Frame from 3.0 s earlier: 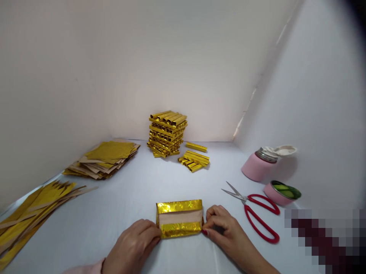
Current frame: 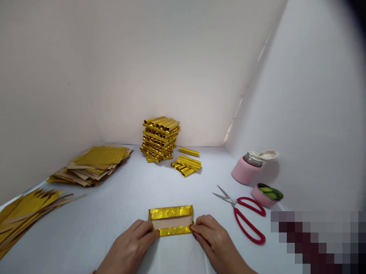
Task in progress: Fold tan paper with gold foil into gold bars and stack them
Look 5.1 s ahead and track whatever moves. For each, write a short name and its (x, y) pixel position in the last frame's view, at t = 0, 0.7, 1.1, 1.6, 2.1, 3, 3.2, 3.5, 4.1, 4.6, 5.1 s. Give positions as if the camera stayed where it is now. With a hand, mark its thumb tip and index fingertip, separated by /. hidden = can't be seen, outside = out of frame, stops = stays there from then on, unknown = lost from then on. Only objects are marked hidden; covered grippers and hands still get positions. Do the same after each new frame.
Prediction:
gold foil paper with tan backing: (172, 221) (172, 220) (172, 215) (172, 214) (171, 214) (171, 212) (170, 211) (166, 216) stops
left hand: (148, 237)/(159, 242) (152, 229)/(160, 233) (151, 218)/(156, 221) (153, 209)/(157, 216) (151, 211)/(154, 213) (151, 206)/(158, 211) (148, 208)/(155, 212) (145, 220)/(151, 223) (144, 225)/(150, 228) (158, 240)/(160, 220) (166, 258)/(168, 220)
right hand: (196, 231)/(187, 233) (196, 228)/(187, 231) (193, 211)/(186, 214) (192, 208)/(186, 210) (192, 208)/(188, 208) (191, 208)/(186, 215) (189, 210)/(185, 215) (188, 219)/(181, 220) (188, 222)/(181, 225) (187, 233)/(181, 227) (184, 228)/(177, 221)

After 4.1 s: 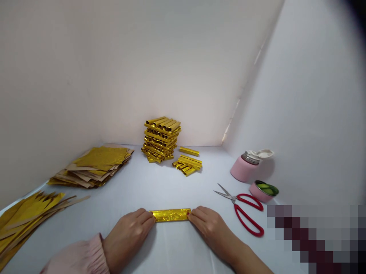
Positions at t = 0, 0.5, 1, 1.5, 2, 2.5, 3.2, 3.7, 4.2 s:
left hand: (150, 224)/(157, 226) (164, 237)/(166, 219) (173, 254)/(174, 218) (174, 252)/(173, 218) (174, 253)/(172, 218) (173, 253)/(172, 217) (158, 247)/(157, 216) (153, 247)/(159, 218) (171, 201)/(174, 186)
right hand: (193, 219)/(186, 222) (193, 229)/(186, 224) (190, 224)/(182, 219) (181, 234)/(178, 211) (187, 229)/(182, 210) (178, 196)/(180, 181) (164, 203)/(159, 187) (179, 203)/(176, 188) (178, 204)/(176, 189)

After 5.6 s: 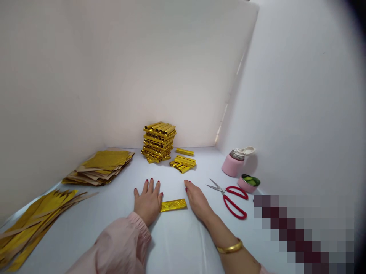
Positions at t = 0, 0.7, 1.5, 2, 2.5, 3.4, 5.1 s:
gold foil paper with tan backing: (170, 205) (161, 207) (165, 207) (167, 204) (162, 202) (160, 218) (161, 211)
left hand: (159, 193)/(159, 183) (151, 195)/(152, 183) (154, 202)/(160, 204) (152, 196)/(152, 185) (158, 198)/(156, 195) (159, 203)/(161, 195) (151, 222)/(154, 225)
right hand: (188, 188)/(184, 180) (165, 209)/(166, 189) (171, 201)/(170, 191) (173, 198)/(169, 204) (169, 199)/(169, 208) (170, 197)/(165, 207) (180, 215)/(175, 212)

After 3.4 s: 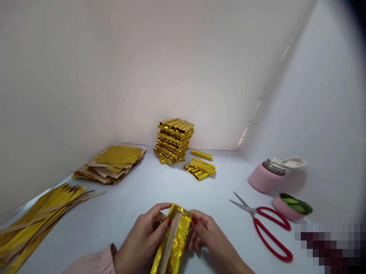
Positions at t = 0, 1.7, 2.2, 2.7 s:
gold foil paper with tan backing: (172, 242) (173, 228) (172, 225) (173, 225)
left hand: (171, 220)/(175, 208) (161, 240)/(163, 245) (169, 244)/(173, 239) (163, 233)/(171, 236)
right hand: (188, 218)/(178, 225) (197, 240)/(191, 235) (195, 234)/(186, 236) (190, 230)/(183, 238)

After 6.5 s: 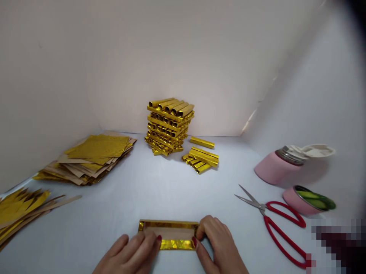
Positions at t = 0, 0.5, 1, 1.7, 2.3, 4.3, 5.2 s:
gold foil paper with tan backing: (169, 235) (168, 239) (168, 240) (168, 240) (168, 239) (161, 257) (158, 265)
right hand: (202, 239)/(199, 245) outside/(163, 261) (203, 272)/(182, 265) outside/(183, 269) outside/(181, 269) outside outside/(161, 259)

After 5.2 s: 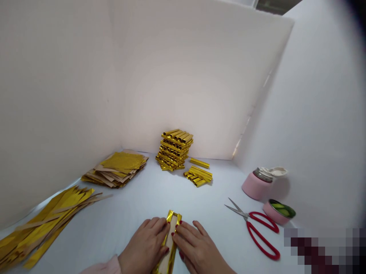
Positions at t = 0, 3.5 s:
gold foil paper with tan backing: (169, 244) (154, 246)
left hand: (167, 243)/(174, 229) outside/(148, 255)
right hand: (180, 246)/(171, 236) (169, 258)/(159, 230)

